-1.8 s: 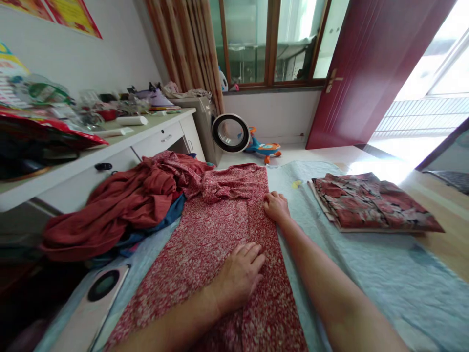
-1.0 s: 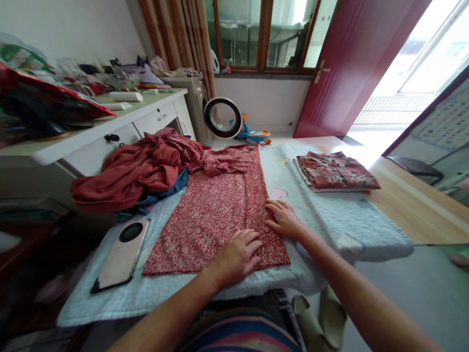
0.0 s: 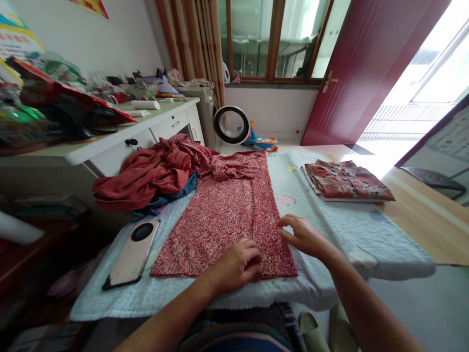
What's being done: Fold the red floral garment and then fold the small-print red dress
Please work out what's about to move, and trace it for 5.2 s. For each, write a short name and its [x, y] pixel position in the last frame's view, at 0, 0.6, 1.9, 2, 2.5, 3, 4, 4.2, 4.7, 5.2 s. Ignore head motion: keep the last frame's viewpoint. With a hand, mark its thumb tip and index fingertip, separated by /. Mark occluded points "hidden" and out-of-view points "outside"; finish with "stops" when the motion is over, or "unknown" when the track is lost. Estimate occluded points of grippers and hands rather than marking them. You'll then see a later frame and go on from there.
left hand: [260, 265]/[261, 267] [226, 178]/[220, 173] [223, 191]/[227, 184] [222, 190]/[220, 182] [213, 188]/[209, 179] [194, 170]/[186, 164] [195, 178]/[189, 176] [200, 184]/[189, 182] [205, 175]/[198, 174] [240, 192]/[238, 191]
right hand: [279, 231]/[276, 232] [260, 196]/[258, 198] stops

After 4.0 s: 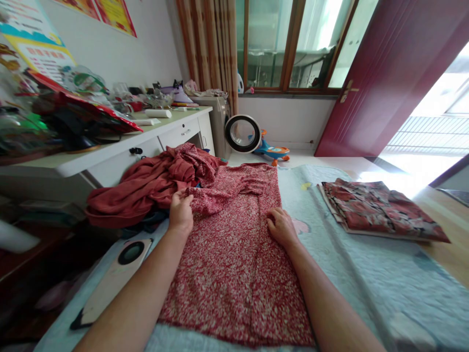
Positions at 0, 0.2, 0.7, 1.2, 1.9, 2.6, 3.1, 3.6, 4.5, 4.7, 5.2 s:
left hand: [195, 194]/[189, 191] [200, 200]/[189, 197] [204, 193]/[198, 191] [243, 218]/[240, 217] [264, 259]/[273, 256] [268, 264]/[274, 262] [273, 275]/[278, 273] [275, 277]/[278, 273] [276, 283]/[281, 281] [278, 285]/[283, 282] [280, 291]/[283, 288]
right hand: [269, 219]/[266, 218] [269, 219]/[266, 218] [269, 219]/[266, 218] [270, 215]/[266, 215] [270, 214]/[268, 219] [279, 214]/[276, 216] [275, 215]/[276, 221] [275, 216]/[277, 219] [279, 216]/[278, 219] stops

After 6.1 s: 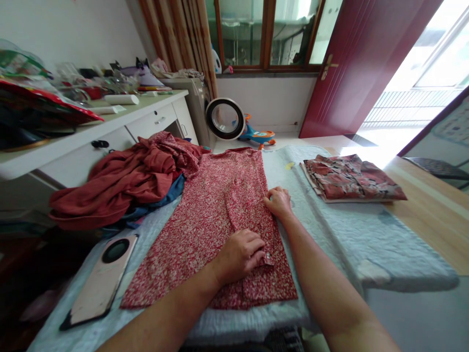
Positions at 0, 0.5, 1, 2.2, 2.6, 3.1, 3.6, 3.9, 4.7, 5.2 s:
small-print red dress: [222, 216] [226, 226] [228, 215] [226, 214] [227, 213] [228, 214] [227, 212] [227, 216] stops
left hand: [264, 253]/[266, 249] [238, 202]/[243, 201] [227, 185]/[231, 183] [224, 183]/[227, 182] [226, 182]/[229, 179] [234, 187]/[236, 184] [236, 187]/[237, 183] [238, 188]/[239, 184] [241, 189]/[241, 186] [240, 190]/[241, 188]
right hand: [266, 197]/[266, 200] [266, 197]/[266, 199] [268, 182]/[265, 184] [254, 154]/[253, 154] [254, 154]/[255, 154] [250, 164]/[249, 162] unknown

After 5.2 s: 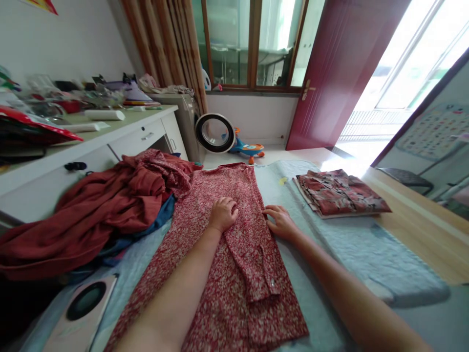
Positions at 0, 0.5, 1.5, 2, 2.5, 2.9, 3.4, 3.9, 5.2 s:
small-print red dress: [224, 240] [223, 242] [215, 253] [212, 250] [211, 251] [213, 250] [213, 249] [211, 246] [215, 249]
left hand: [237, 209]/[237, 206] [238, 211]/[240, 211] [265, 331]/[268, 328] [263, 339]/[265, 342] [258, 328]/[260, 332] [254, 321]/[259, 319] [254, 323]/[265, 297] [254, 323]/[263, 300] [186, 202]/[188, 197]
right hand: [266, 220]/[260, 214] [286, 275]/[276, 260] [300, 306]/[296, 307] [276, 289]/[269, 280] [278, 289]/[270, 280] [278, 290]/[270, 277] [277, 288]/[269, 278] [276, 289]/[269, 279] [251, 210]/[246, 208]

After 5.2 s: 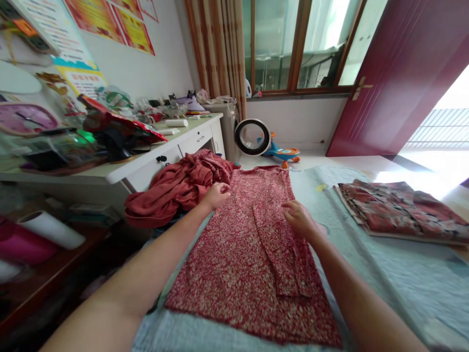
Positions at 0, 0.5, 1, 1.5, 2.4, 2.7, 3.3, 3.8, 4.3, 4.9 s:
small-print red dress: [249, 240] [250, 239] [249, 238] [248, 237] [253, 240] [252, 240] [254, 242] [261, 240] [266, 236] [271, 235]
right hand: [285, 211]/[280, 209] [289, 210]/[286, 207] [289, 211]/[285, 210] [289, 211]/[286, 209] [285, 214]/[282, 213] [287, 210]/[283, 210] [267, 193]/[269, 194] [280, 179]/[284, 175] [300, 182]/[304, 176] [317, 198]/[318, 193]

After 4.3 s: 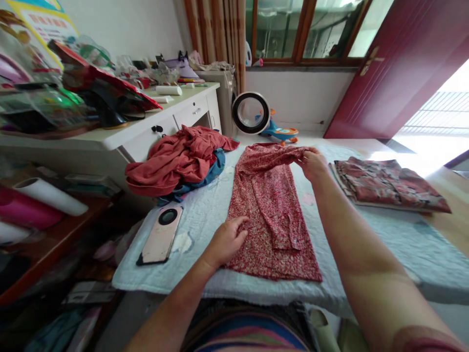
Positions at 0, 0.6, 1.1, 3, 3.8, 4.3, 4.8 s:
left hand: [246, 232]/[252, 220] [263, 255]/[266, 236] [244, 236]/[258, 232] [266, 172]/[267, 169] [264, 236]/[254, 236] [265, 235]/[261, 242] [266, 238]/[260, 245]
right hand: [301, 156]/[305, 151] [314, 172]/[316, 168] unknown

